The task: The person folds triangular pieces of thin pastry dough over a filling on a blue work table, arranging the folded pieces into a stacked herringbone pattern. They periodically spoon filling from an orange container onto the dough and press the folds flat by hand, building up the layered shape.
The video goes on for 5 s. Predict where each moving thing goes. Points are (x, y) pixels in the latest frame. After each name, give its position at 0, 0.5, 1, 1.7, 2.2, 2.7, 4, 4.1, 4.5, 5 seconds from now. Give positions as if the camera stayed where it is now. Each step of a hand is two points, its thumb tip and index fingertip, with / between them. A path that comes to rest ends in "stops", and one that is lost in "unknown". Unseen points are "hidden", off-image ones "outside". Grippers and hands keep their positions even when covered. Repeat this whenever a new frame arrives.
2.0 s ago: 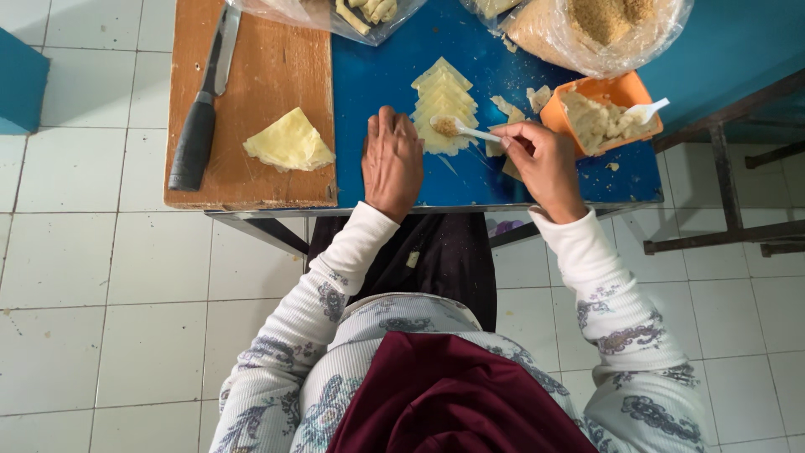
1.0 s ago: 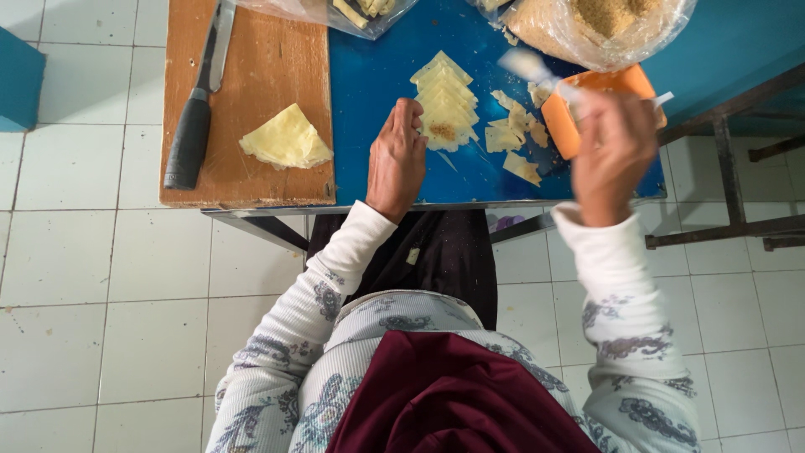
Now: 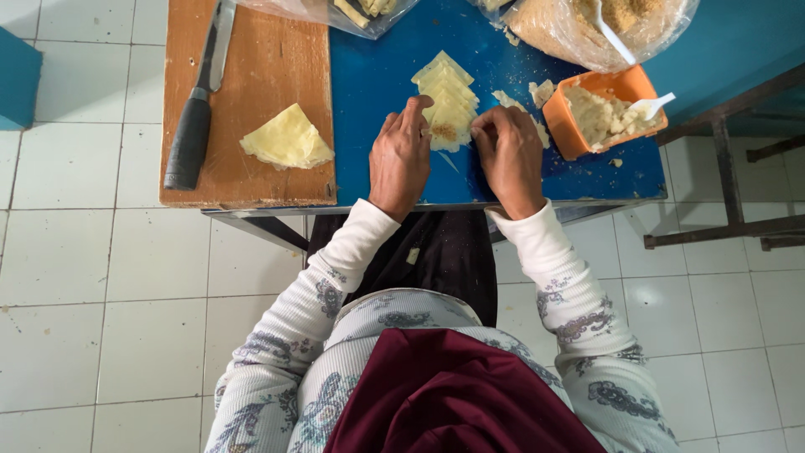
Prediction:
thin triangular pastry wrapper: (447, 130) (448, 130) (445, 132) (444, 133) (446, 129) (446, 120) (444, 123) (442, 122) (441, 113) (441, 91)
left hand: (423, 132)/(427, 101) (432, 133)/(432, 98) (429, 145)/(436, 106) (428, 148)/(431, 110) (437, 141)/(436, 125) (435, 112)/(435, 113) (439, 116)/(434, 112) (442, 125)/(437, 114) (432, 119)/(432, 105) (446, 157)/(441, 124)
right hand: (475, 128)/(480, 126) (476, 126)/(472, 112) (470, 140)/(460, 125) (466, 146)/(457, 123) (462, 128)/(460, 123) (458, 122)/(454, 116) (449, 124)/(453, 114) (451, 120)/(453, 113) (451, 120)/(449, 114) (480, 97)/(446, 71)

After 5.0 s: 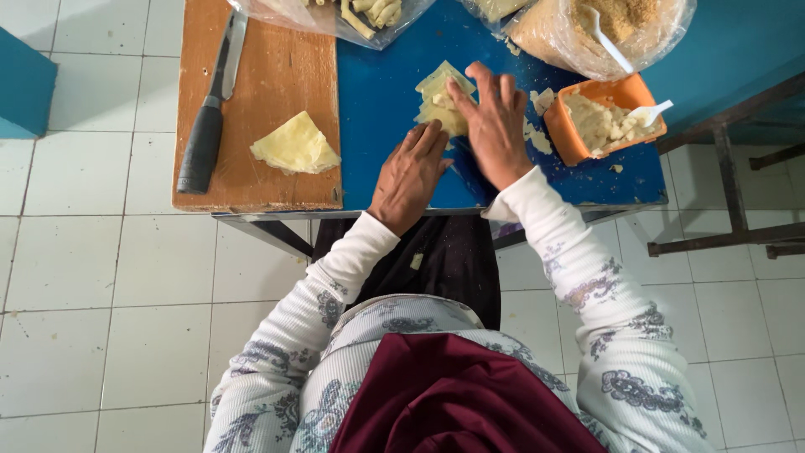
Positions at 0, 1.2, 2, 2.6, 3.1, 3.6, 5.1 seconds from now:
white plastic spoon: (608, 44) (608, 44) (608, 40) (622, 42) (482, 129) (474, 124) (608, 47)
left hand: (449, 164)/(444, 132) (449, 163)/(446, 134) (448, 162)/(444, 134) (439, 153)/(440, 132) (422, 137)/(410, 125) (426, 129)/(420, 128) (436, 139)/(433, 122)
right hand: (482, 105)/(449, 80) (659, 7)/(654, 10) (630, 50)/(627, 49) (641, 63)/(639, 46) (506, 138)/(502, 130) (506, 128)/(500, 124) (545, 82)/(536, 75)

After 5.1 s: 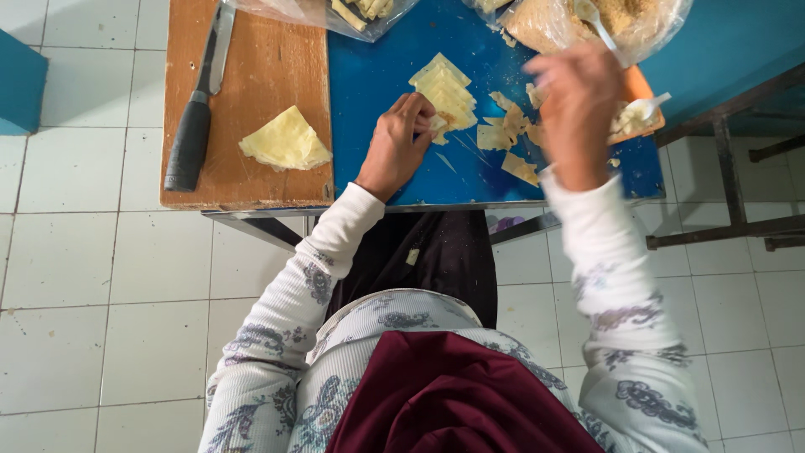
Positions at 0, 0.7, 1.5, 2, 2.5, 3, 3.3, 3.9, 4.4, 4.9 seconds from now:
left hand: (432, 133)/(428, 116) (431, 143)/(437, 114) (428, 126)/(436, 115) (433, 120)/(434, 117) (433, 111)/(431, 112) (432, 110)/(432, 106) (438, 119)/(431, 112) (433, 113)/(428, 104) (432, 114)/(430, 107) (430, 112)/(431, 100)
right hand: (542, 75)/(533, 68) (475, 117)/(470, 108) (463, 124)/(456, 106) (447, 118)/(448, 113) (448, 112)/(450, 107) (448, 118)/(449, 111) (444, 118)/(448, 112) (442, 119)/(449, 110) (444, 118)/(449, 104) (442, 113)/(448, 100)

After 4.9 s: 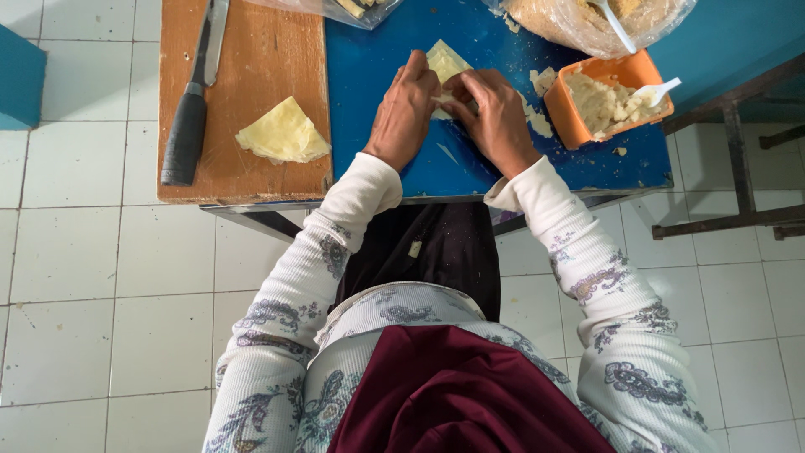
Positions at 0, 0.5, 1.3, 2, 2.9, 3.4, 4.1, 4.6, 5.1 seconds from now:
thin triangular pastry wrapper: (443, 98) (442, 92) (436, 80) (450, 113) (446, 148) (438, 111) hidden hidden hidden
thin triangular pastry wrapper: hidden hidden (441, 96) (441, 96) (441, 96) (441, 96) (441, 96) (441, 96) (468, 97)
stack of overlapping pastry wrappers: (445, 63) (445, 63) (445, 63) (445, 63) (445, 63) (445, 63) (445, 63) (448, 72) (464, 69)
left hand: (432, 102)/(432, 89) (430, 90)/(431, 79) (435, 134)/(438, 106) (454, 130)/(451, 122) (441, 153)/(442, 140) (409, 143)/(393, 128) (418, 98)/(409, 86) (432, 71)/(409, 57) (452, 59)/(454, 35)
right hand: (443, 102)/(450, 89) (456, 99)/(445, 82) (446, 72)/(431, 37) (463, 121)/(474, 72) (453, 161)/(462, 141) (437, 97)/(453, 84) (626, 22)/(635, 13) (645, 22)/(641, 23) (647, 34)/(640, 17)

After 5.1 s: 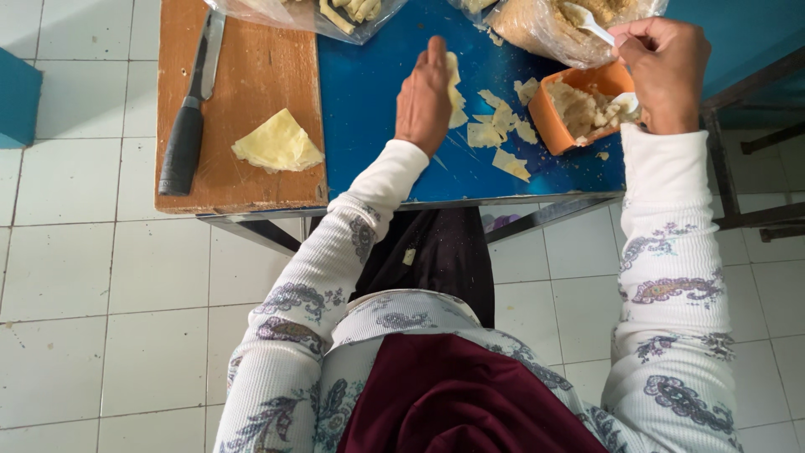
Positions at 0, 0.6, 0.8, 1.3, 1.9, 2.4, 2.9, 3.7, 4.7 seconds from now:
white plastic spoon: (601, 33) (578, 54) (490, 132) (447, 178) (495, 133) (575, 21) (587, 36) stops
thin triangular pastry wrapper: (455, 107) (432, 170) (426, 172) stops
stack of overlapping pastry wrappers: (452, 81) (425, 147) (414, 146) stops
left hand: (440, 72)/(442, 50) (416, 142)/(401, 129) (406, 156)/(389, 132) (404, 185)/(396, 153) (403, 180)/(390, 147) (401, 180)/(392, 148) (402, 180)/(394, 149) (422, 199)/(413, 164) (411, 180)/(414, 170)
right hand: (624, 47)/(616, 31) (599, 72)/(590, 56) (521, 142)/(512, 131) (475, 183)/(472, 179) (541, 143)/(536, 140) (542, 71)/(540, 72) (453, 181)/(461, 178) (439, 185)/(437, 179) (433, 183)/(429, 169)

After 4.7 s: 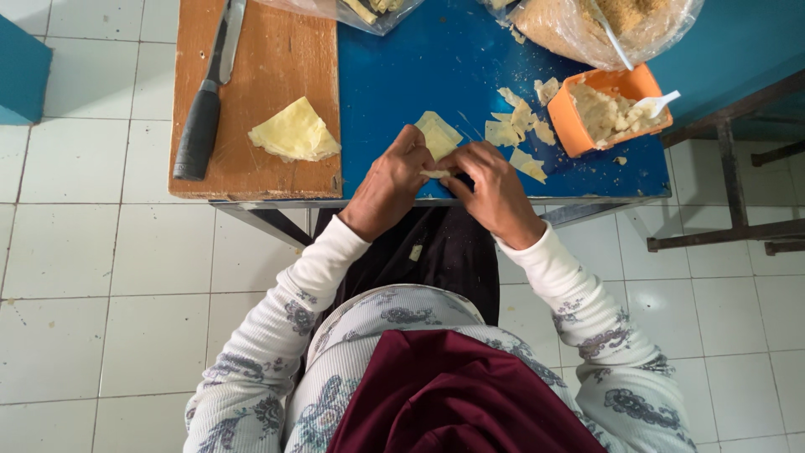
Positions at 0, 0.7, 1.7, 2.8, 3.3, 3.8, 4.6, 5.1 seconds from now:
white plastic spoon: (613, 39) (613, 39) (613, 39) (613, 39) (613, 39) (618, 36) (624, 32) (634, 30)
thin triangular pastry wrapper: (435, 174) (436, 169) (436, 165) (429, 140) (437, 102) hidden hidden hidden
left hand: (423, 176)/(427, 165) (427, 167)/(427, 163) (438, 170)/(431, 159) (442, 210)/(437, 167) (450, 215)/(452, 172) (453, 221)/(461, 176) (412, 170)/(399, 157) (409, 165)/(404, 165)
right hand: (445, 179)/(442, 165) (438, 174)/(442, 164) (440, 165)/(442, 157) (450, 136)/(419, 103) (440, 97)/(435, 55) unknown

